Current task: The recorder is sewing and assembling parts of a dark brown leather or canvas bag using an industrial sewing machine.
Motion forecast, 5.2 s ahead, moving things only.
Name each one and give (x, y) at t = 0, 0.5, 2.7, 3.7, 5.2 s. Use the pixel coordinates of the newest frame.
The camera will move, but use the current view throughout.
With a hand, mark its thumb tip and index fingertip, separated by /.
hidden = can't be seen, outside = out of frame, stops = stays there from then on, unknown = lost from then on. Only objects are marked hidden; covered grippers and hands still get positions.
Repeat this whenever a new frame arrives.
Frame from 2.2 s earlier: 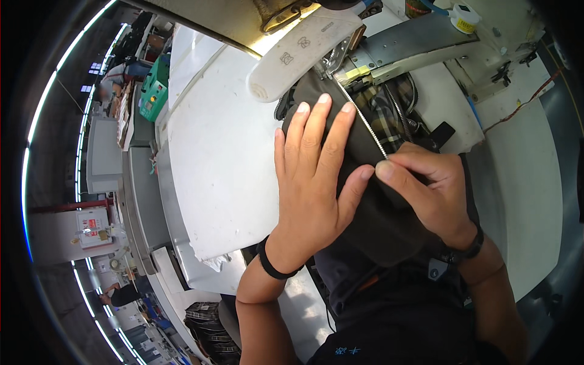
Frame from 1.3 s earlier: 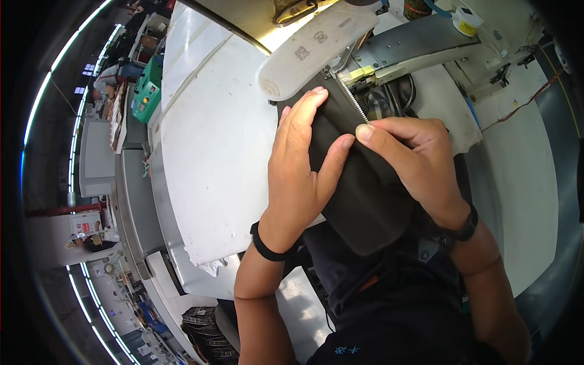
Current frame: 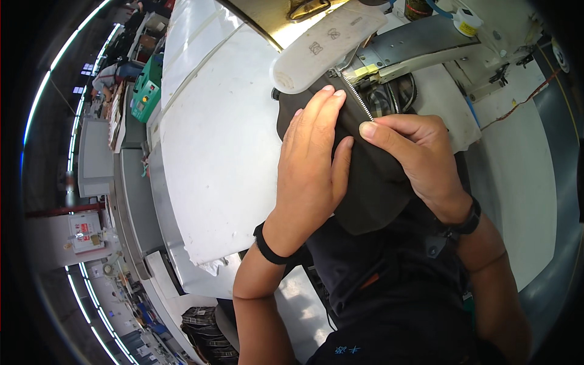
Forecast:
dark brown zippered bag with plaid lining: (360, 149) (361, 142) (361, 143) (355, 131) (348, 127)
left hand: (346, 141)/(341, 95) (346, 144)/(346, 104) (350, 148)/(352, 110) (338, 131)/(337, 91) (298, 167)/(304, 129)
right hand: (367, 129)/(360, 131) (359, 111)/(350, 114) (364, 125)/(359, 127) (352, 100)/(342, 104) (369, 169)/(389, 148)

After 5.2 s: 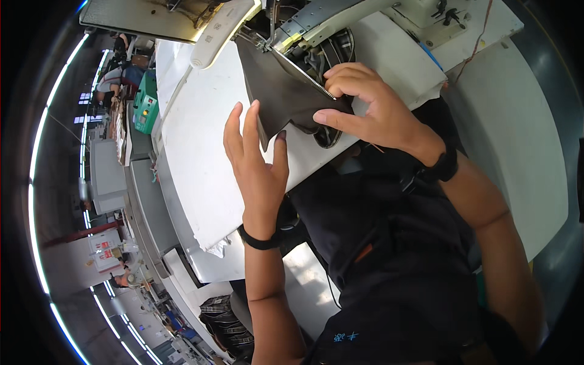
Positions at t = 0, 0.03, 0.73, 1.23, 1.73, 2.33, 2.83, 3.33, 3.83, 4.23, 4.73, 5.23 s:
dark brown zippered bag with plaid lining: (297, 91) (297, 91) (298, 90) (306, 89) (306, 96) (294, 74) (303, 77) (300, 78) (296, 66) (291, 71) (295, 75) (298, 76)
left hand: (266, 135)/(259, 101) (273, 136)/(263, 103) (307, 117)/(285, 86) (306, 109)/(288, 76) (309, 125)/(290, 92) (289, 90)/(282, 79) (293, 84)/(283, 77) (296, 71)/(282, 64) (287, 83)/(269, 63) (285, 81)/(269, 63) (301, 95)/(277, 66) (299, 99)/(279, 67)
right hand: (319, 121)/(338, 101) (320, 121)/(340, 101) (312, 105)/(327, 97) (317, 106)/(327, 102) (320, 124)/(329, 104) (296, 98)/(311, 96) (307, 94)/(315, 101) (308, 91)/(313, 96) (293, 86)/(309, 96) (300, 83)/(311, 97) (303, 82)/(309, 92) (303, 87)/(315, 103)

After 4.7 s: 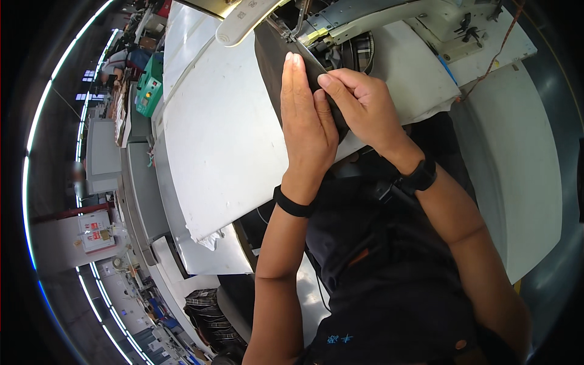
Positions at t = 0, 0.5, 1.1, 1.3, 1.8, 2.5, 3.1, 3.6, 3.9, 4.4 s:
dark brown zippered bag with plaid lining: (315, 70) (318, 71) (316, 72) (317, 74) (317, 77) (315, 74) (311, 72) (312, 81) (309, 82) (306, 83)
left hand: (318, 91)/(298, 59) (316, 95)/(300, 60) (311, 86)/(302, 57) (309, 74)/(298, 61) (310, 73)/(296, 55) (307, 66)/(293, 53) (299, 62)/(289, 54) (301, 63)/(288, 55) (302, 63)/(288, 56) (298, 59)/(287, 53)
right hand: (323, 78)/(326, 90) (322, 83)/(331, 101) (323, 86)/(321, 94) (321, 88)/(321, 96) (322, 85)/(321, 94) (319, 81)/(319, 92) (317, 73)/(314, 84) (314, 67)/(308, 75) (312, 68)/(308, 76) (310, 61)/(304, 71)

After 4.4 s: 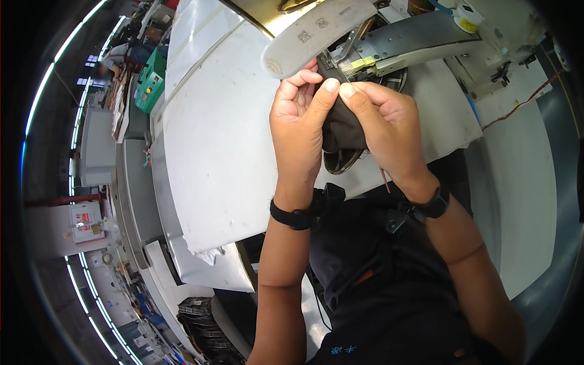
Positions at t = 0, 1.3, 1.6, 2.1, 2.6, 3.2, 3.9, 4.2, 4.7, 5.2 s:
dark brown zippered bag with plaid lining: (339, 114) (341, 115) (338, 113) (337, 112) (334, 112) (337, 104) (336, 103) (339, 96) (335, 105) (337, 111)
left hand: (333, 85)/(320, 75) (326, 74)/(313, 62) (325, 72)/(313, 59) (323, 73)/(317, 55) (320, 75)/(312, 59) (320, 74)/(310, 59) (326, 72)/(314, 56) (324, 77)/(315, 65) (322, 73)/(314, 61) (327, 82)/(319, 69)
right hand: (347, 90)/(337, 98) (342, 83)/(340, 101) (342, 83)/(346, 108) (345, 82)/(354, 111) (341, 80)/(354, 107) (346, 114)/(357, 118) (343, 111)/(345, 107) (342, 108)/(347, 109) (342, 104)/(343, 107) (342, 99)/(344, 104)

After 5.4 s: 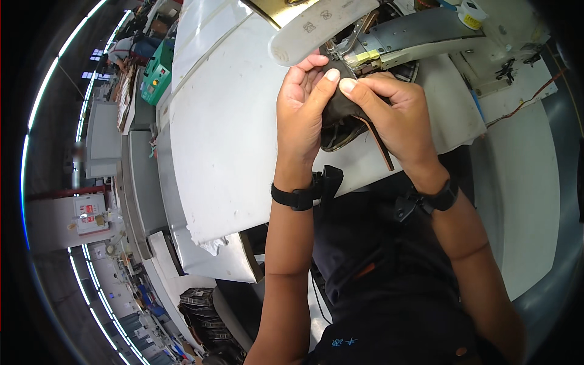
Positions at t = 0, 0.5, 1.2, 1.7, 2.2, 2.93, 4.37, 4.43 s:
dark brown zippered bag with plaid lining: (341, 102) (342, 94) (346, 90) (339, 100) (354, 90) (346, 91) (337, 95) (336, 94)
left hand: (333, 72)/(326, 59) (329, 75)/(321, 60) (334, 107)/(335, 77) (344, 105)/(342, 76) (342, 103)/(345, 80) (343, 112)/(346, 76) (333, 69)/(322, 60) (331, 68)/(323, 57)
right hand: (347, 86)/(348, 91) (350, 80)/(345, 87) (358, 101)/(352, 81) (349, 93)/(348, 88) (352, 102)/(352, 89) (354, 101)/(350, 90) (349, 86)/(345, 84) (349, 82)/(346, 81)

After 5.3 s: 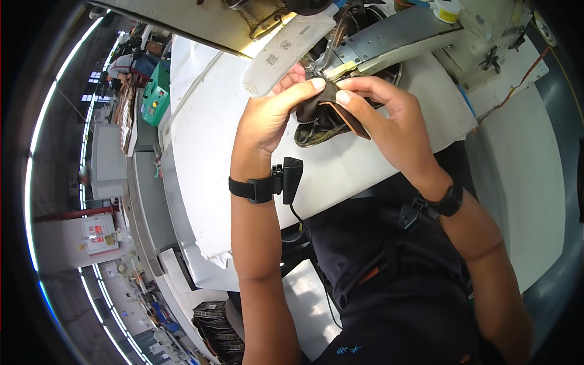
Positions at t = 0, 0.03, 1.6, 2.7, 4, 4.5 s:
dark brown zippered bag with plaid lining: (326, 99) (326, 99) (337, 94) (334, 93) (332, 100) (340, 97)
left hand: (316, 83)/(306, 73) (316, 81)/(306, 73) (338, 104)/(326, 88) (333, 105)/(318, 79) (327, 79)/(302, 80) (332, 92)/(307, 82)
right hand: (342, 96)/(337, 92) (343, 97)/(339, 91) (335, 58)/(343, 51) (342, 82)/(331, 78) (344, 106)/(345, 90) (355, 95)/(365, 87)

